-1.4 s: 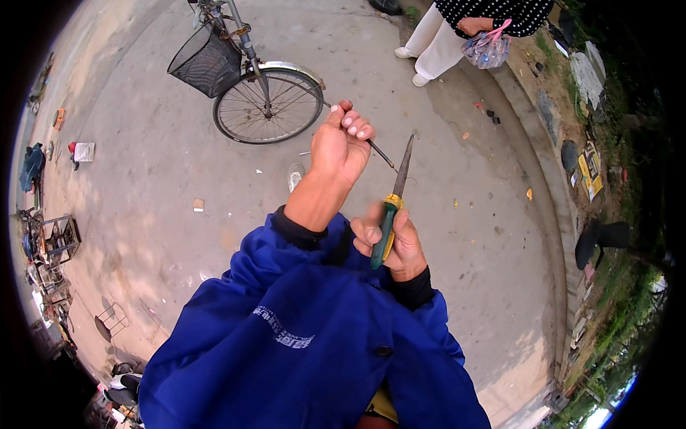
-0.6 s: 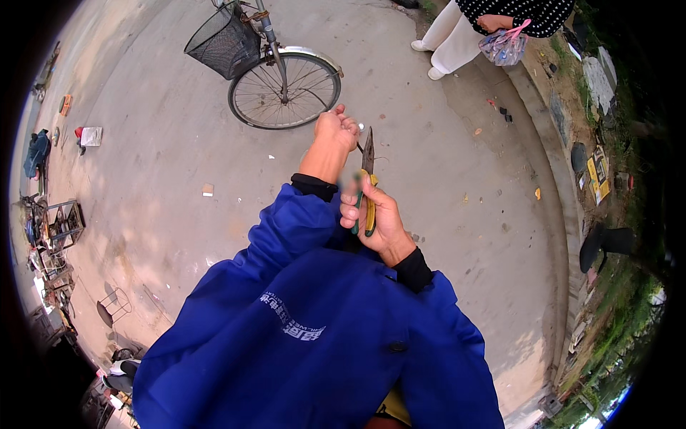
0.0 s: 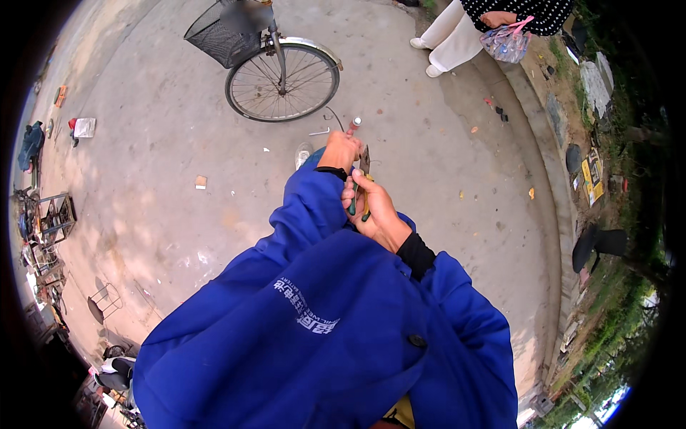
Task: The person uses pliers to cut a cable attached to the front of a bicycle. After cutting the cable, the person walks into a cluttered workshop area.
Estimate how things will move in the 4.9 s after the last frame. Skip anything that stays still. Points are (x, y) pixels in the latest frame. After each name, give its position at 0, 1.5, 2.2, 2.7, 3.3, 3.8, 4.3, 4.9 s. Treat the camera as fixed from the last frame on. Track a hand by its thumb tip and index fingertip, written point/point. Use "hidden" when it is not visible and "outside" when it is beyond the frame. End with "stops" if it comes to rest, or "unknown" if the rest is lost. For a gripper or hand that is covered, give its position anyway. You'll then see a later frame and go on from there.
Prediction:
needle-nose pliers with green and yellow handles: (363, 177) (456, 222) (450, 237) (443, 230) (444, 190) (420, 193) stops
black cable housing: (339, 122) (404, 125) (388, 116) (338, 85) (285, 76) (306, 119) (313, 137) (418, 161)
left hand: (349, 136)/(354, 133) (357, 35)/(369, 39) (291, 4)/(306, 2) outside (381, 77)/(379, 70) (394, 142)/(399, 136) (403, 144)/(408, 138) (416, 164)/(412, 160)
right hand: (359, 169)/(355, 179) (462, 222)/(454, 225) (460, 240)/(439, 246) (447, 245)/(430, 250) (435, 205)/(423, 204) (409, 216)/(412, 208) (406, 219)/(413, 215) (403, 214)/(419, 206)

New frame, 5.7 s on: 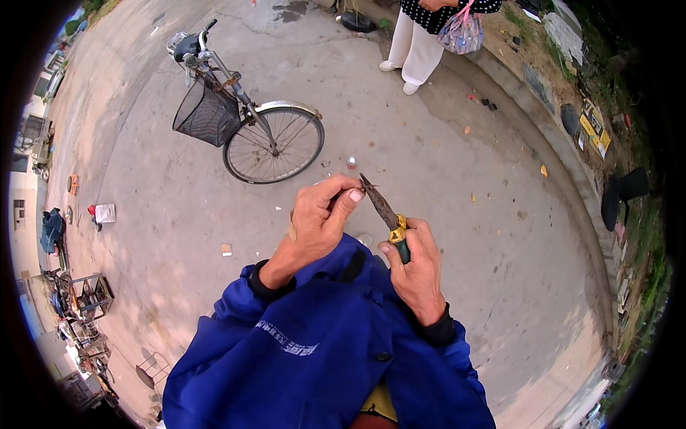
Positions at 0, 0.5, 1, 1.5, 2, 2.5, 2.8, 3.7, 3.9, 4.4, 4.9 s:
needle-nose pliers with green and yellow handles: (393, 225) (382, 242) (382, 240) (391, 248) (395, 249) (423, 224) (404, 233) (434, 205) (425, 202) (364, 244) (361, 253)
black cable housing: (360, 190) (368, 207) (343, 210) (318, 212) (294, 215) (359, 194) (296, 178) (326, 176) (333, 186) (314, 211) (318, 206)
left hand: (357, 192)/(357, 190) (363, 204)/(369, 203) (370, 213)/(374, 216) (380, 229)/(382, 226) (394, 253)/(376, 231) (372, 201)/(362, 200) (240, 116)/(257, 111) (208, 134)/(212, 130) (254, 156)/(265, 156) (327, 227)/(329, 227) (326, 217)/(327, 219)
right hand: (383, 244)/(398, 238) (402, 274)/(366, 272) (406, 266)/(383, 283) (412, 272)/(372, 264) (380, 269)/(377, 269) (413, 236)/(406, 231) (398, 247)/(394, 242) (424, 201)/(422, 197) (413, 200)/(411, 197) (355, 247)/(354, 246) (355, 253)/(352, 255)

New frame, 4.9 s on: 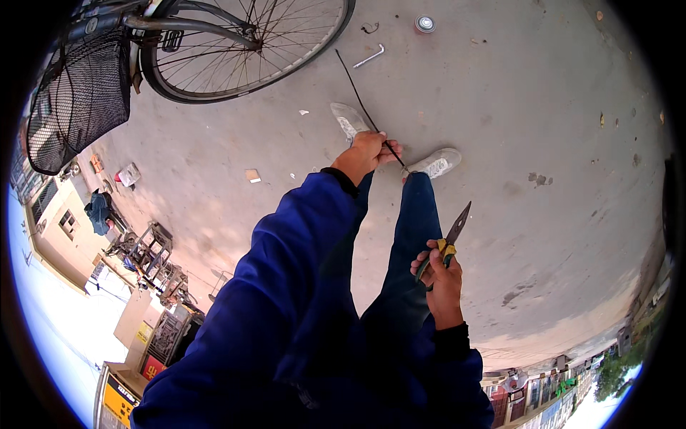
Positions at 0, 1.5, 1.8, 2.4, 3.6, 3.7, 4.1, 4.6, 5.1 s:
needle-nose pliers with green and yellow handles: (446, 246) (384, 165) (388, 173) (382, 159) (388, 158) (392, 156) (390, 162) stops
black cable housing: (367, 114) (381, 118) (382, 117) (382, 114) (382, 117) (380, 116) (378, 118) (348, 91) (378, 119)
left hand: (383, 134)/(386, 138) (380, 141)/(386, 141) (385, 136)/(390, 138) (387, 138)/(389, 138) (387, 147)/(390, 148) (386, 147)/(390, 146) (382, 140)/(387, 140) stops
right hand: (436, 250)/(430, 245) (381, 177)/(371, 175) (385, 189)/(375, 185) (379, 172)/(371, 170) (383, 162)/(373, 167) (388, 160)/(378, 163) (391, 165)/(384, 164) (395, 163)/(387, 161) (387, 162)/(374, 165)

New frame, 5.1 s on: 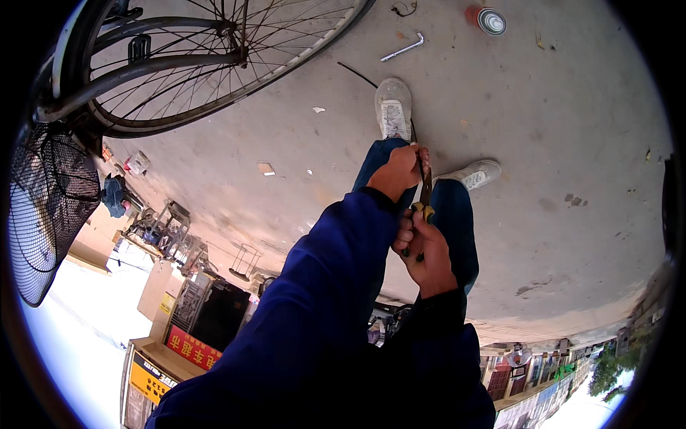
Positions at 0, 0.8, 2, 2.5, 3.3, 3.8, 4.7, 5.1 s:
needle-nose pliers with green and yellow handles: (423, 204) (420, 186) outside (499, 422) (555, 381) (551, 351) (509, 300) (472, 277)
thin steel inner wire: hidden hidden (494, 399) outside outside outside (416, 212) (436, 160)
left hand: (412, 142)/(423, 149) (433, 206)/(425, 215) outside outside unknown
right hand: (422, 207)/(406, 209) (415, 211)/(416, 214) outside outside outside outside (496, 366)/(499, 353) (460, 301)/(456, 284)

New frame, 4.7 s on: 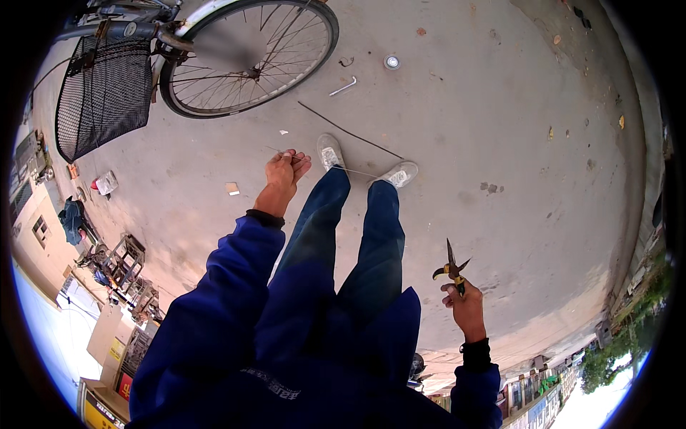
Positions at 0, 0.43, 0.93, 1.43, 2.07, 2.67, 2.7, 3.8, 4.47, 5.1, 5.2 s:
needle-nose pliers with green and yellow handles: (452, 271) (413, 255) (400, 278) (435, 258) (430, 230) (394, 137) stops
black cable housing: (349, 133) (349, 133) (349, 133) (349, 133) (340, 143) (368, 215) (369, 219) (414, 333) (468, 257) (457, 216) (426, 192)
thin steel inner wire: (352, 171) (366, 157) (335, 165) (359, 126) (359, 126) hidden hidden hidden hidden hidden hidden
left hand: (288, 153)/(294, 152) (311, 114)/(316, 113) (270, 108)/(274, 105) (310, 122)/(309, 125) (325, 123)/(320, 126) (369, 223)/(363, 215) (373, 234)/(368, 226) (358, 398)/(363, 414) outside/(348, 417) outside (218, 416)/(215, 398)
right hand: (449, 288)/(447, 279) (397, 238)/(393, 233) (395, 261)/(393, 261) (415, 240)/(411, 242) (408, 217)/(408, 216) (364, 229)/(365, 200) (361, 239)/(359, 214) outside unknown

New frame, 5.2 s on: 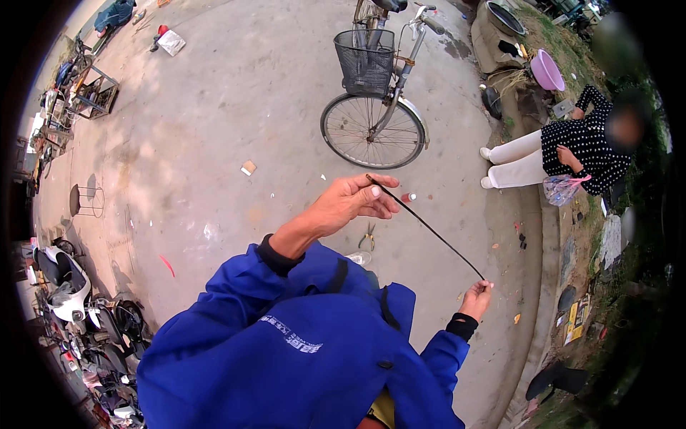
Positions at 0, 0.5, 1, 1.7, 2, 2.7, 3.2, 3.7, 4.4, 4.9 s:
black cable housing: (429, 227) (337, 189) hidden hidden hidden hidden hidden hidden hidden hidden
left hand: (380, 190)/(394, 182) (193, 278)/(194, 280) (186, 260)/(189, 263) (160, 240)/(165, 243) (102, 223)/(104, 223) (98, 191)/(100, 194) (57, 189)/(58, 188) (70, 195)/(73, 197) (44, 223)/(46, 223) (38, 221)/(39, 220)
right hand: (492, 281)/(487, 278) (352, 300)/(353, 303) (260, 194)/(262, 195) (154, 125)/(156, 125) (138, 132)/(140, 133) (90, 106)/(91, 108) (81, 129)/(84, 128) unknown

